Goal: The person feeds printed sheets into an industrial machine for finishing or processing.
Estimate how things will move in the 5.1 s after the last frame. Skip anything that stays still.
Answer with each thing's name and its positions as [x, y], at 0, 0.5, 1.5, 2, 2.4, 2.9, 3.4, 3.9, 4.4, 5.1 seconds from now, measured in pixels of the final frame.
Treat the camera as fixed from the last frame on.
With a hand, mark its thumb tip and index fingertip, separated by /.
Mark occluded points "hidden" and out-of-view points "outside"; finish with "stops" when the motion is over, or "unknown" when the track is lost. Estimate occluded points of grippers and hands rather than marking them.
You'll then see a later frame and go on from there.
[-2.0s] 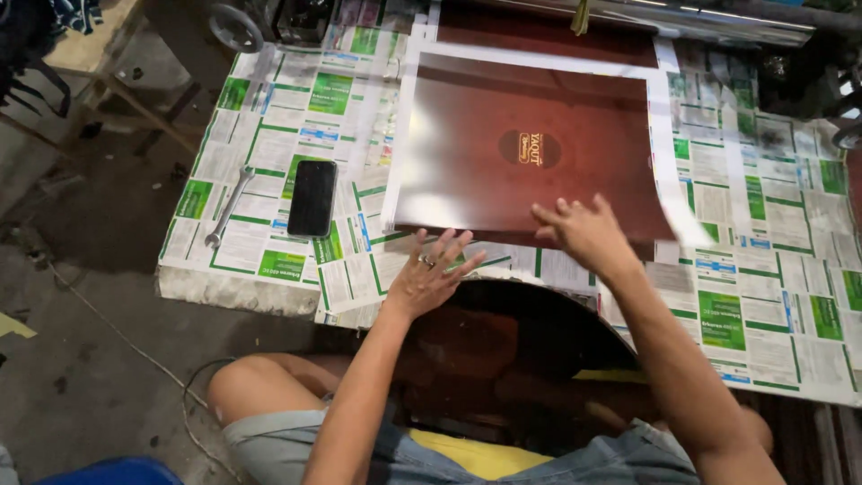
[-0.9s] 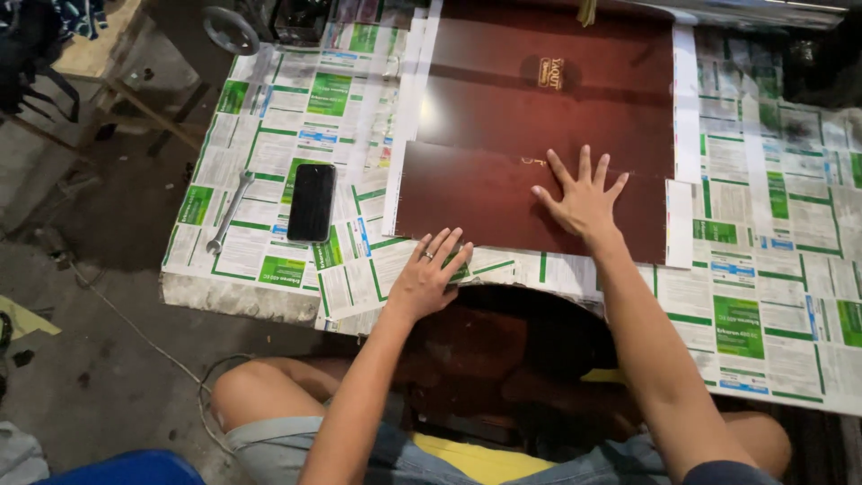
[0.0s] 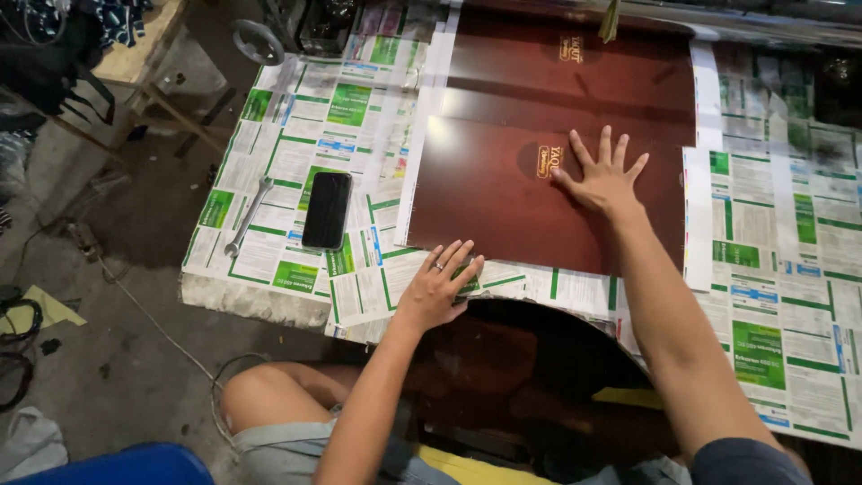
maroon printed sheet with gold logo: [550, 164] [562, 177] [557, 141] [563, 92] [567, 66] [570, 62] [567, 48] hidden hidden hidden
maroon printed sheet with gold logo: hidden hidden hidden [545, 185] [545, 185] [545, 185] [545, 185] [567, 155] [560, 136] [563, 60]
right hand: [550, 175]/[572, 133] [541, 271]/[555, 208] [537, 259]/[563, 216] [548, 205]/[572, 163] [549, 180]/[575, 139] [549, 179]/[578, 140] [533, 266]/[551, 204] [572, 212]/[564, 194] [531, 253]/[556, 209] [542, 177]/[569, 136]

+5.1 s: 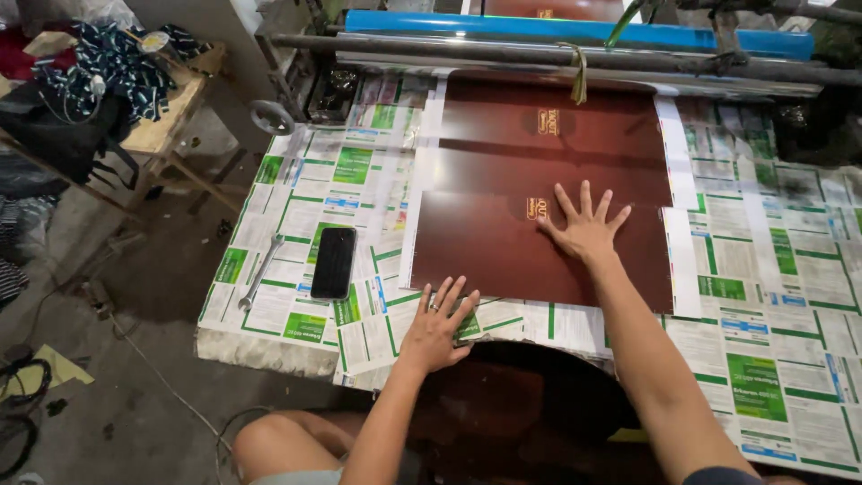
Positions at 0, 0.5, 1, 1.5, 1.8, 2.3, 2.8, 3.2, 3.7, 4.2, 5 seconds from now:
maroon printed sheet with gold logo: [537, 218] [537, 218] [539, 214] [545, 199] [553, 180] [552, 137] [550, 112] [550, 112] hidden hidden hidden
maroon printed sheet with gold logo: hidden hidden [531, 227] [531, 227] [531, 227] [531, 227] [531, 227] [531, 227] [540, 211] [554, 182] [560, 136]
right hand: [537, 222]/[559, 186] [526, 300]/[549, 251] [556, 276]/[557, 246] [532, 297]/[551, 257] [535, 281]/[559, 241] [537, 230]/[560, 194] [535, 241]/[558, 202] [524, 288]/[538, 239] [565, 266]/[556, 245] [548, 290]/[564, 256] [546, 244]/[568, 205]

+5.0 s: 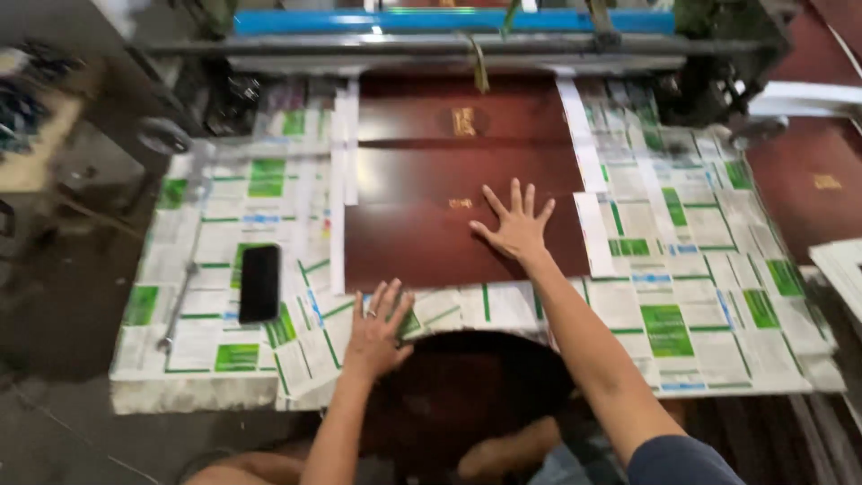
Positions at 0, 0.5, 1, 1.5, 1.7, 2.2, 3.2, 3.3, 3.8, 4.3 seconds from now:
maroon printed sheet with gold logo: [463, 123] [460, 91] [460, 91] hidden hidden hidden hidden hidden hidden hidden
maroon printed sheet with gold logo: [461, 222] [461, 222] [459, 194] [452, 186] [451, 183] [456, 185] [462, 178] [461, 177] [464, 177] [461, 155]
left hand: [411, 352]/[411, 295] [409, 342]/[407, 288] [416, 334]/[414, 283] [419, 333]/[408, 284] [417, 333]/[409, 284] [414, 330]/[406, 281] [415, 331]/[407, 284] [415, 331]/[407, 284] [415, 330]/[408, 283] [411, 338]/[404, 289]
right hand: [472, 230]/[487, 189] [463, 255]/[479, 205] [486, 273]/[482, 230] [493, 256]/[481, 235] [487, 262]/[481, 238] [487, 260]/[481, 236] [489, 259]/[483, 237] [488, 258]/[483, 237] [487, 258]/[485, 233] [462, 265]/[478, 222]

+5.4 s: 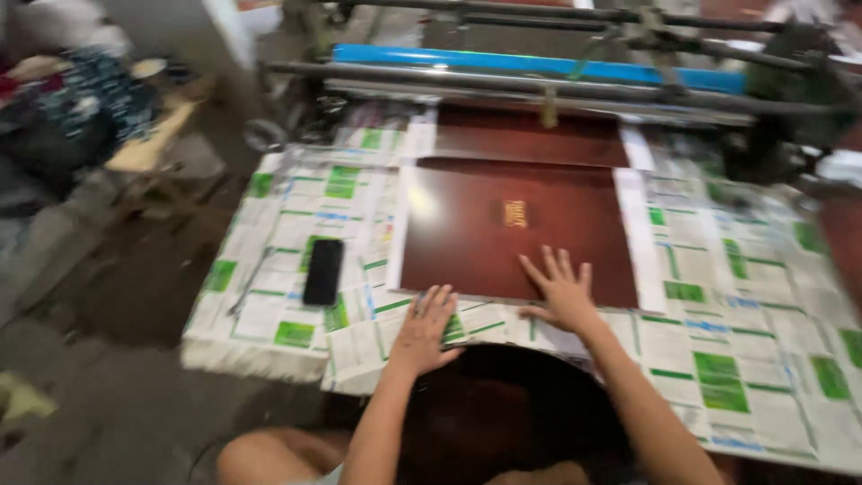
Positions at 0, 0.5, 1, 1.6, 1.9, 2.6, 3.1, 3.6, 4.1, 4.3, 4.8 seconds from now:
maroon printed sheet with gold logo: [515, 214] [520, 194] [523, 196] [515, 160] [513, 160] [536, 150] [536, 150] hidden hidden hidden hidden
maroon printed sheet with gold logo: hidden [498, 269] [498, 269] [498, 269] [498, 269] [498, 269] [543, 249] [528, 215] [528, 200] [529, 192] [535, 150]
left hand: [459, 349]/[452, 294] [461, 351]/[456, 298] [465, 351]/[462, 297] [458, 352]/[452, 300] [463, 346]/[458, 293] [467, 355]/[463, 302] [473, 370]/[478, 321] [465, 346]/[469, 307] [468, 351]/[465, 293] stops
right hand: [519, 313]/[526, 258] [562, 257]/[547, 239] [510, 309]/[525, 271] [515, 257]/[528, 222] [519, 254]/[535, 220] [521, 264]/[543, 224] [563, 320]/[547, 289] [546, 291]/[536, 272] [523, 301]/[532, 266] [518, 301]/[537, 263] [523, 248]/[544, 215]

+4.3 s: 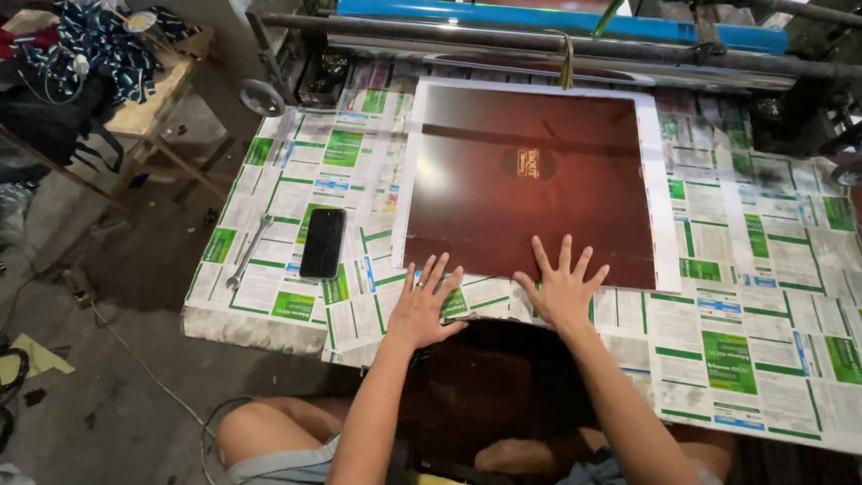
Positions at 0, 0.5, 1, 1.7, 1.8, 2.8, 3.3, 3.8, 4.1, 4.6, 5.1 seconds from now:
maroon printed sheet with gold logo: [528, 163] [537, 116] [538, 90] hidden hidden hidden hidden hidden hidden hidden hidden
maroon printed sheet with gold logo: [518, 199] [518, 199] [518, 199] [518, 199] [518, 199] [518, 199] [518, 199] [518, 199] [518, 199] [529, 188] [528, 180]
right hand: [516, 276]/[537, 237] [522, 221]/[546, 185] [502, 259]/[511, 209] [705, 455]/[743, 375] [707, 462]/[746, 384] unknown

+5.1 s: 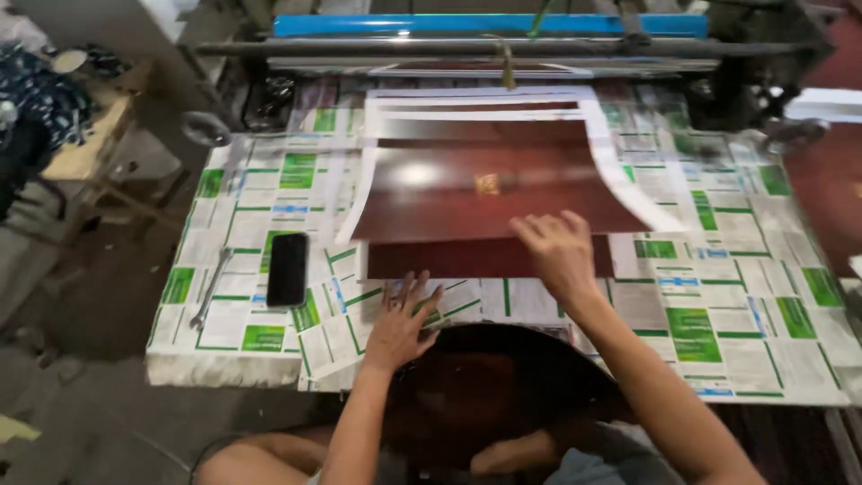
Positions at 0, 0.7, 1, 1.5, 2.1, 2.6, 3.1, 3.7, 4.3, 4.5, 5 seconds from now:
maroon printed sheet with gold logo: [486, 183] [493, 145] [495, 129] [491, 94] [491, 94] hidden hidden hidden hidden hidden hidden
maroon printed sheet with gold logo: [471, 259] [471, 259] [471, 259] [471, 259] [471, 203] [460, 192] [475, 165] [492, 126] [495, 101] [495, 101] hidden
maroon printed sheet with gold logo: hidden hidden hidden hidden hidden hidden [488, 272] [488, 272] [497, 205] [502, 214] [507, 187]
left hand: [435, 330]/[441, 286] [433, 334]/[439, 282] [433, 337]/[440, 283] [432, 336]/[438, 283] [431, 332]/[440, 282] [437, 336]/[441, 282] [447, 335]/[438, 278] [446, 335]/[440, 278] [445, 332]/[440, 276] [445, 323]/[443, 279] [445, 336]/[464, 304]
right hand: [531, 250]/[511, 234] [498, 255]/[511, 219] [501, 236]/[514, 198] [495, 238]/[515, 194] [520, 283]/[510, 248] [522, 254]/[522, 245] [529, 255]/[513, 225] [506, 229]/[517, 191] [490, 294]/[507, 234] [505, 318]/[510, 264] [537, 257]/[534, 239]

